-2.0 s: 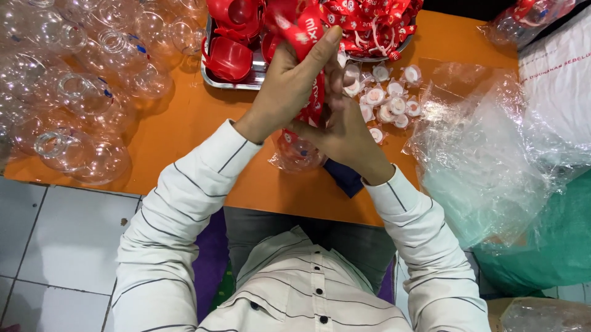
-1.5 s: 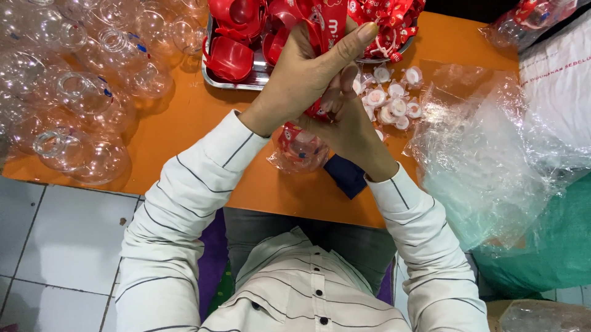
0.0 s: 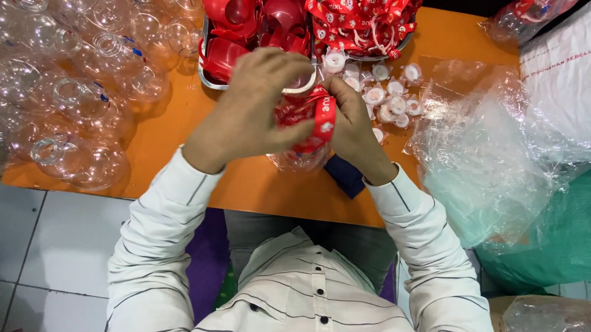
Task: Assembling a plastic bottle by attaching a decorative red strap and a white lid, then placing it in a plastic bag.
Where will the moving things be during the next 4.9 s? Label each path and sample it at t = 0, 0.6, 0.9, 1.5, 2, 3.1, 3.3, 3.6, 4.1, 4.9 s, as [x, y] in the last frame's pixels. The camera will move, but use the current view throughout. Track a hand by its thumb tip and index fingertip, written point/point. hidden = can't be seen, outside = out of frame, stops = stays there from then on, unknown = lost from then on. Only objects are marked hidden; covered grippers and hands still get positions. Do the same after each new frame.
red patterned strap: [312, 113] [315, 109] [315, 95] [311, 95] [313, 102] [307, 123] [310, 122] [315, 121] [308, 112] [314, 101]
left hand: [314, 121]/[314, 73] [315, 123]/[324, 75] [294, 80]/[297, 68] [314, 98]/[313, 83] [305, 105]/[306, 90] [304, 137]/[303, 116] [303, 132]/[303, 113] [300, 124]/[303, 117] [291, 125]/[305, 107] [284, 109]/[296, 93]
right hand: [318, 99]/[307, 99] [318, 94]/[313, 97] [321, 100]/[307, 91] [331, 93]/[329, 65] [328, 97]/[316, 90] [308, 149]/[303, 107] [310, 151]/[304, 107] [319, 132]/[309, 111] [324, 117]/[322, 105] [316, 106]/[318, 96]

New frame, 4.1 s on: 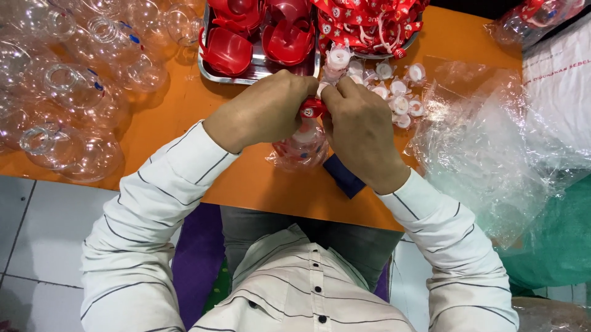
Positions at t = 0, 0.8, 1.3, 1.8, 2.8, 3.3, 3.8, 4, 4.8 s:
red patterned strap: [312, 110] [319, 98] [321, 109] [321, 108] [310, 107] [315, 104] [310, 105] [313, 103] [291, 120]
clear plastic bag: [299, 152] [302, 148] [301, 150] [301, 150] [302, 147] [308, 150] [304, 146] [301, 149] [304, 132]
left hand: [294, 122]/[309, 104] [287, 106]/[300, 90] [293, 106]/[304, 106] [297, 94]/[303, 88] [280, 115]/[293, 89] [297, 126]/[290, 121] [284, 125]/[267, 134] [308, 113]/[278, 91] [279, 102]/[282, 96]
right hand: [328, 115]/[327, 103] [321, 104]/[323, 94] [329, 116]/[328, 108] [322, 118]/[313, 101] [327, 117]/[325, 114] [324, 118]/[322, 112] [324, 117]/[325, 113] [324, 109]/[332, 88] [333, 112]/[328, 96]

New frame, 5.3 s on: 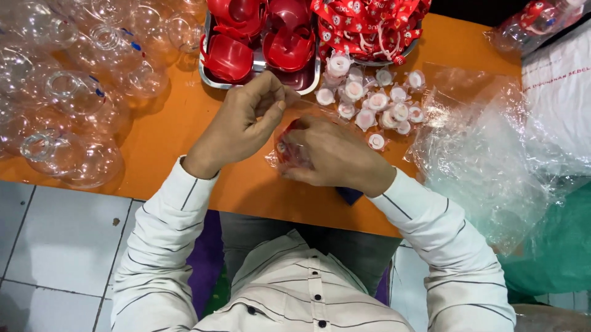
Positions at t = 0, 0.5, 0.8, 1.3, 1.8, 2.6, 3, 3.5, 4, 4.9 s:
red patterned strap: [290, 134] [290, 134] [290, 134] [290, 134] [290, 134] [290, 134] [290, 134] [290, 134] [336, 125] [326, 142]
clear bottle with white lid: [294, 152] [294, 152] [294, 152] [294, 152] [294, 152] [294, 152] [294, 152] [294, 152] [318, 146] [307, 157]
clear plastic bag: [289, 143] [295, 142] [295, 142] [290, 143] [301, 143] [307, 148] [312, 144] [310, 141] [316, 143] [306, 151]
left hand: [278, 103]/[280, 105] [282, 101]/[285, 101] [277, 100]/[281, 100] [284, 101]/[288, 100] [268, 129]/[301, 113] [292, 149]/[294, 132] [317, 160]/[311, 157] [304, 154]/[290, 128] [325, 163]/[278, 114] [293, 151]/[283, 108]
right hand: [283, 179]/[288, 146] [292, 177]/[292, 129] [297, 171]/[296, 116] [286, 178]/[285, 135] [347, 158]/[339, 124] [321, 157]/[330, 143] [318, 166]/[325, 162] [312, 169]/[311, 156] [371, 130]/[377, 96] [296, 186]/[320, 149]

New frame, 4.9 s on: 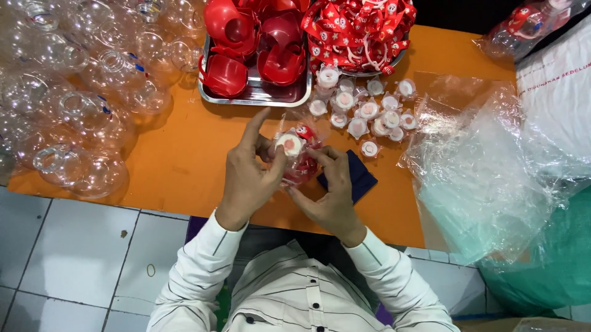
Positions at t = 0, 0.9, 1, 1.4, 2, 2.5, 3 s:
red patterned strap: [307, 140] [316, 128] [316, 128] [316, 128] [316, 128] [361, 126] outside
clear bottle with white lid: [294, 156] [300, 152] [300, 152] [300, 152] [300, 152] [325, 138] outside
clear plastic bag: [295, 152] [299, 152] [298, 147] [299, 148] [305, 150] [308, 137] outside
left hand: [282, 152]/[272, 112] [301, 156]/[293, 142] [290, 154]/[289, 133] [286, 146]/[289, 127] [282, 139]/[286, 135] [295, 81]/[288, 87] outside
right hand: [288, 187]/[309, 151] [308, 151]/[319, 117] [305, 148]/[316, 114] [322, 143]/[328, 142] [335, 134]/[340, 135] [324, 161]/[366, 98] [461, 47]/[486, 40]

